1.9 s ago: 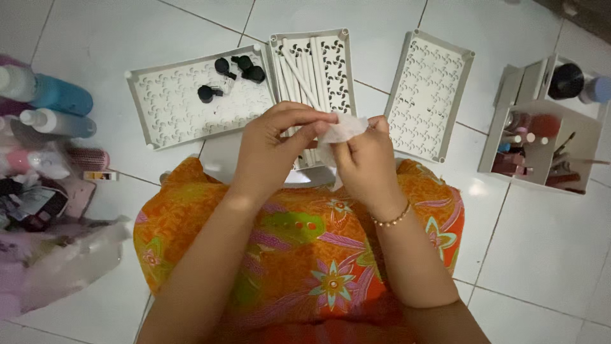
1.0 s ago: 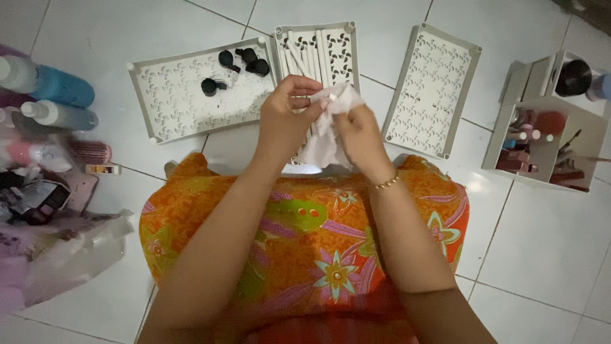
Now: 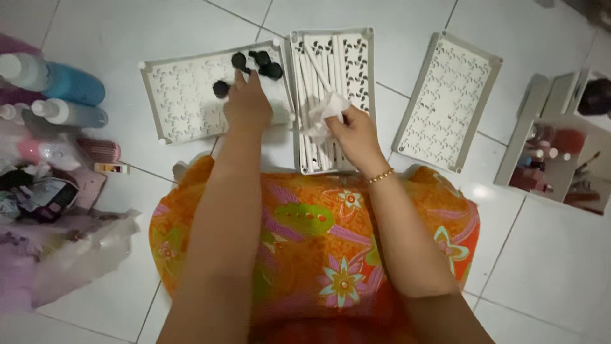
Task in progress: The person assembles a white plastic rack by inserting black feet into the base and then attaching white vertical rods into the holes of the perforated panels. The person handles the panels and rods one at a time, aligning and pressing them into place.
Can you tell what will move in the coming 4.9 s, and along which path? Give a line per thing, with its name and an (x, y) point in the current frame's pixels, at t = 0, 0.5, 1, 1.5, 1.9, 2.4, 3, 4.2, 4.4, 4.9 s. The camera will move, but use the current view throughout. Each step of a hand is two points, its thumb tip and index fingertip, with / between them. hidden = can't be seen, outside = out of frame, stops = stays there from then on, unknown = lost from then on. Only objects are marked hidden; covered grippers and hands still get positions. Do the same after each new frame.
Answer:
white wet wipe: (327, 115) (339, 103) (378, 90) (397, 93) (399, 93) (361, 103) (369, 105) (361, 91) (366, 93) (378, 94)
left hand: (256, 101)/(250, 72) (258, 91)/(255, 89) (363, 106)/(357, 82) (370, 99)/(358, 84) (378, 109)/(371, 96) (355, 114)/(351, 107) (322, 106)/(313, 107) (329, 96)/(322, 71) (351, 104)/(342, 78) (358, 90)/(357, 83)
right hand: (327, 117)/(323, 111) (349, 105)/(342, 100) (372, 102)/(370, 87) (394, 100)/(387, 86) (389, 96)/(387, 91) (360, 111)/(361, 113) (376, 96)/(370, 87) (370, 97)/(353, 92) (366, 101)/(361, 89) (369, 98)/(365, 92)

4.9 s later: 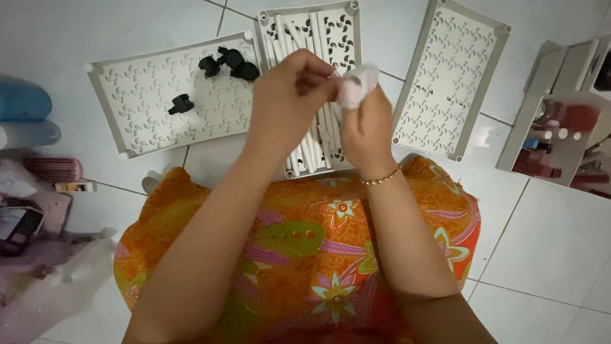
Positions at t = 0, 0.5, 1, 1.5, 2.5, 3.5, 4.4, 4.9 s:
white wet wipe: (356, 86) (339, 98) (325, 97) (349, 101) (329, 99) (357, 95) (349, 74) (324, 85)
small white plastic cap: (336, 76) (320, 98) (306, 115) (306, 115) (306, 115) hidden hidden hidden
left hand: (332, 84)/(331, 75) (321, 99)/(325, 100) (295, 81)/(292, 75) (263, 110)/(262, 111) (259, 101)/(254, 100) (317, 100)/(304, 107) (249, 70)/(254, 70) (235, 96)/(238, 78)
right hand: (346, 91)/(342, 84) (339, 110)/(335, 104) (327, 99)/(323, 104) (346, 99)/(341, 103) (349, 115)/(341, 100) (366, 85)/(356, 73) (367, 79)/(362, 60) (334, 94)/(325, 81)

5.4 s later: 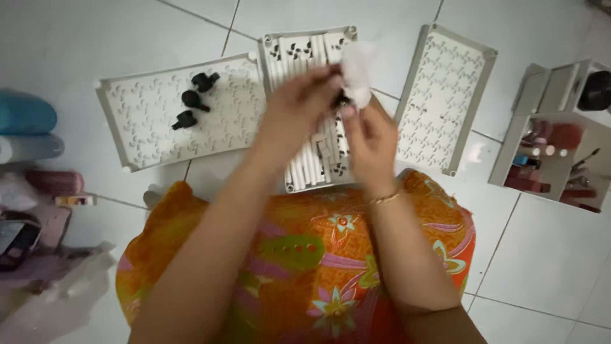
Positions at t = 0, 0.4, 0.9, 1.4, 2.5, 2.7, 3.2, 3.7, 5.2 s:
white wet wipe: (355, 75) (358, 83) (351, 90) (367, 100) (393, 116) (379, 106) (343, 110) (320, 98) (416, 81)
black caster wheel: (340, 97) (338, 93) (336, 95) (359, 110) (379, 134) (374, 122) (325, 123) hidden hidden
black caster wheel: (203, 81) (203, 81) (203, 81) (203, 81) (203, 81) (203, 81) (203, 81) (194, 70) (381, 100)
left hand: (333, 88)/(334, 74) (327, 91)/(348, 94) (330, 100)/(330, 89) (344, 114)/(341, 137) (366, 122)/(366, 152) (364, 124)/(357, 141) (319, 122)/(304, 129) (228, 84)/(221, 71) (361, 107)/(357, 127)
right hand: (343, 106)/(339, 101) (350, 104)/(350, 93) (332, 120)/(346, 81) (377, 99)/(363, 116) (410, 109)/(385, 122) (398, 89)/(380, 119) (347, 104)/(355, 95) (343, 103)/(327, 82) (441, 80)/(427, 60)

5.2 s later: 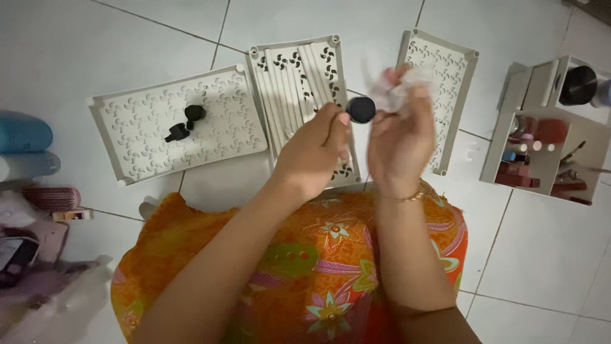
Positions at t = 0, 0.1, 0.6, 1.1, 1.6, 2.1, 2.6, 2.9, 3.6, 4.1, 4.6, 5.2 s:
white wet wipe: (396, 89) (407, 85) (354, 119) (337, 111) (312, 118) (243, 126) (235, 114) (151, 203) (504, 259) (387, 316) (349, 314) (330, 253)
black caster wheel: (360, 109) (353, 104) (352, 130) (329, 133) (314, 134) hidden hidden hidden (326, 154) stops
black caster wheel: (178, 132) (178, 132) (178, 132) (178, 132) (178, 132) (167, 118) (155, 104) (193, 129) (416, 304) (310, 281) (320, 241) (329, 202)
left hand: (345, 115)/(343, 134) (340, 111)/(343, 128) (351, 123)/(340, 119) (329, 114)/(335, 134) (314, 147)/(308, 147) (191, 123)/(182, 106) (169, 119)/(157, 101) (202, 182)/(181, 142) (410, 327)/(412, 282) (280, 261)/(322, 220) (280, 249)/(331, 193) (263, 206)/(331, 156)
right hand: (420, 87)/(405, 68) (432, 100)/(409, 65) (370, 105)/(351, 126) (358, 117)/(337, 101) (322, 119)/(314, 110) (237, 118)/(229, 98) (248, 115)/(236, 88) (182, 196)/(144, 154) (536, 232)/(451, 255) (394, 293)/(382, 297) (345, 280)/(359, 268) (333, 255)/(328, 232)

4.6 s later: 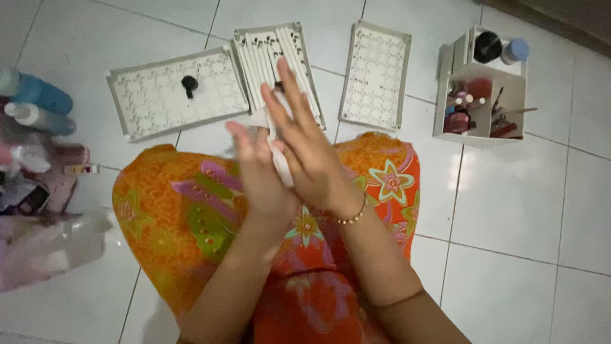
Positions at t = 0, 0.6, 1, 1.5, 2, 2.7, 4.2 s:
white wet wipe: (275, 148) (270, 134) (292, 97) (293, 78) (283, 102) (226, 97) hidden
black caster wheel: (268, 135) (276, 119) (280, 110) (294, 97) (288, 122) stops
black caster wheel: (189, 84) (189, 84) (189, 84) (189, 84) (189, 84) hidden (294, 115)
left hand: (233, 129)/(277, 116) (221, 101)/(271, 84) (282, 109)/(284, 85) (299, 104)/(297, 93) (239, 102)/(236, 84) (205, 97)/(205, 92) (293, 110)/(302, 117)
right hand: (273, 133)/(265, 89) (273, 138)/(265, 114) (302, 79)/(296, 70) (296, 83)/(290, 77) (295, 95)/(292, 77) (239, 101)/(238, 94) (303, 103)/(303, 105)

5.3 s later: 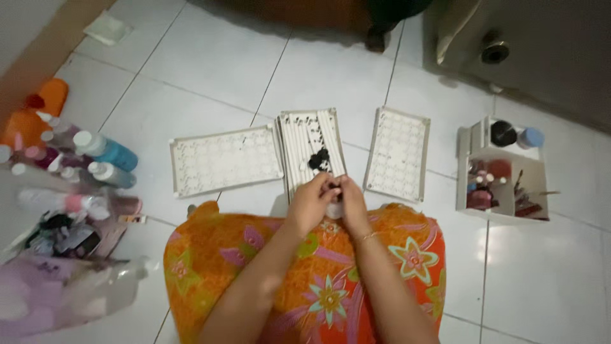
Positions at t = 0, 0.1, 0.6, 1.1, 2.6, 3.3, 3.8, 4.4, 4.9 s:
white wet wipe: (334, 205) (343, 207) (343, 184) (334, 161) (341, 160) (340, 169) (349, 160) (311, 176) (334, 176)
black caster wheel: (335, 190) (343, 192) (340, 178) hidden (324, 183) (328, 153) stops
white perforated tray of rods: (312, 155) (312, 155) (312, 155) (312, 155) (312, 155) (303, 148) (307, 130) stops
left hand: (340, 190)/(336, 182) (344, 195)/(341, 187) (327, 174)/(331, 189) (327, 176)/(337, 189) (327, 184)/(317, 171) (281, 187)/(276, 192) (292, 168)/(287, 166) (289, 166)/(282, 171) (278, 163)/(273, 160)
right hand: (345, 179)/(334, 188) (349, 176)/(339, 187) (337, 179)/(336, 175) (337, 179)/(336, 175) (349, 168)/(345, 165) (344, 175)/(348, 174) (354, 162)/(353, 169) (319, 179)/(314, 178) (336, 174)/(327, 168)

